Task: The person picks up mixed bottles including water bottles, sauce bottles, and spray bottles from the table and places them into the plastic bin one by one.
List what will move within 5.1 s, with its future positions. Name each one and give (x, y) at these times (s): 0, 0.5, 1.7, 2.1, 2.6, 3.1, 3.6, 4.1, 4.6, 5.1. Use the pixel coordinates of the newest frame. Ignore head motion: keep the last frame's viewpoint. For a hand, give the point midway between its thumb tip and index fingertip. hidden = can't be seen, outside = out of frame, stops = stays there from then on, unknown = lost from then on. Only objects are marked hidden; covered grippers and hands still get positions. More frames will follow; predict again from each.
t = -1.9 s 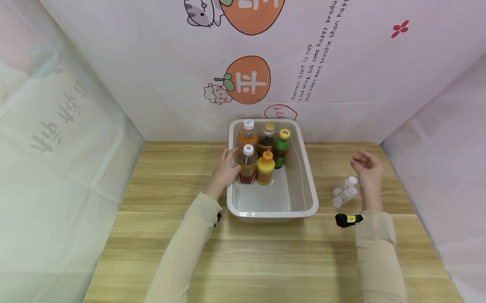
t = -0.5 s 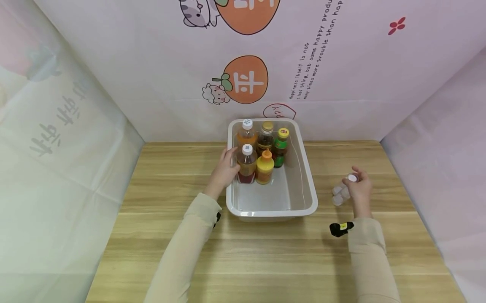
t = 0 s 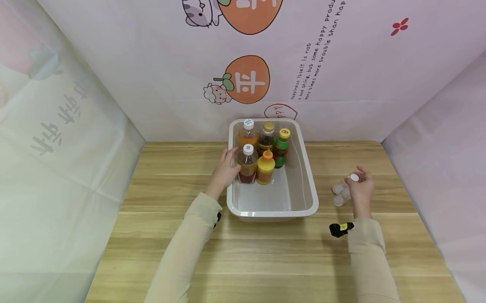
small clear bottle with white cap: (345, 183) (351, 173) (338, 143) (313, 146) (299, 147) (289, 149) (283, 154) (281, 159) (280, 165) (279, 166)
right hand: (357, 172) (365, 161) (351, 125) (320, 127) (302, 130) (293, 134) (288, 139) (284, 146) (283, 153) (283, 155)

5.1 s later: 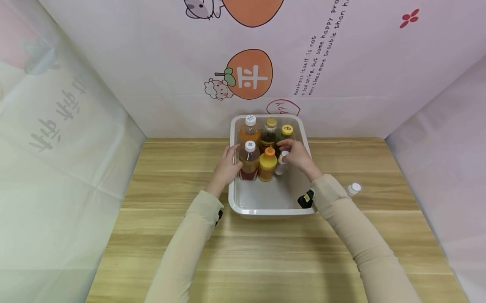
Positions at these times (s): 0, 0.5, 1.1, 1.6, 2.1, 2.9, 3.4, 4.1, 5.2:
right hand: (285, 153) (284, 155) (285, 157) (285, 156) (284, 154) (284, 145) (295, 137) (328, 134) (364, 157)

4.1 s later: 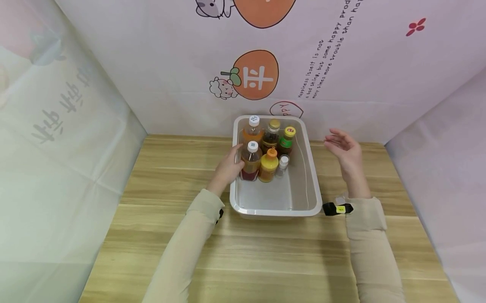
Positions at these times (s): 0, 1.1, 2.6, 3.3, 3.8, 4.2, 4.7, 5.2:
small clear bottle with white cap: (341, 200) (341, 200) (348, 196) (347, 194) (350, 179) (347, 166) (329, 150) (297, 155)
right hand: (332, 137) (366, 162) (355, 185) (360, 181) (362, 166) (358, 152) (337, 137) (300, 140)

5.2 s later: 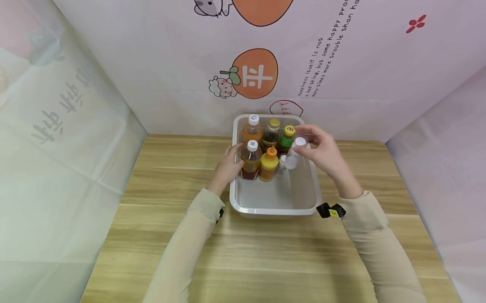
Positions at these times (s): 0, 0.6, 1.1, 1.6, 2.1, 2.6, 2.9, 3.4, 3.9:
small clear bottle with white cap: (295, 153) (267, 163) (255, 170) (252, 171) (249, 173) (246, 177) stops
right hand: (300, 138) (268, 152) (256, 159) (252, 161) (250, 162) stops

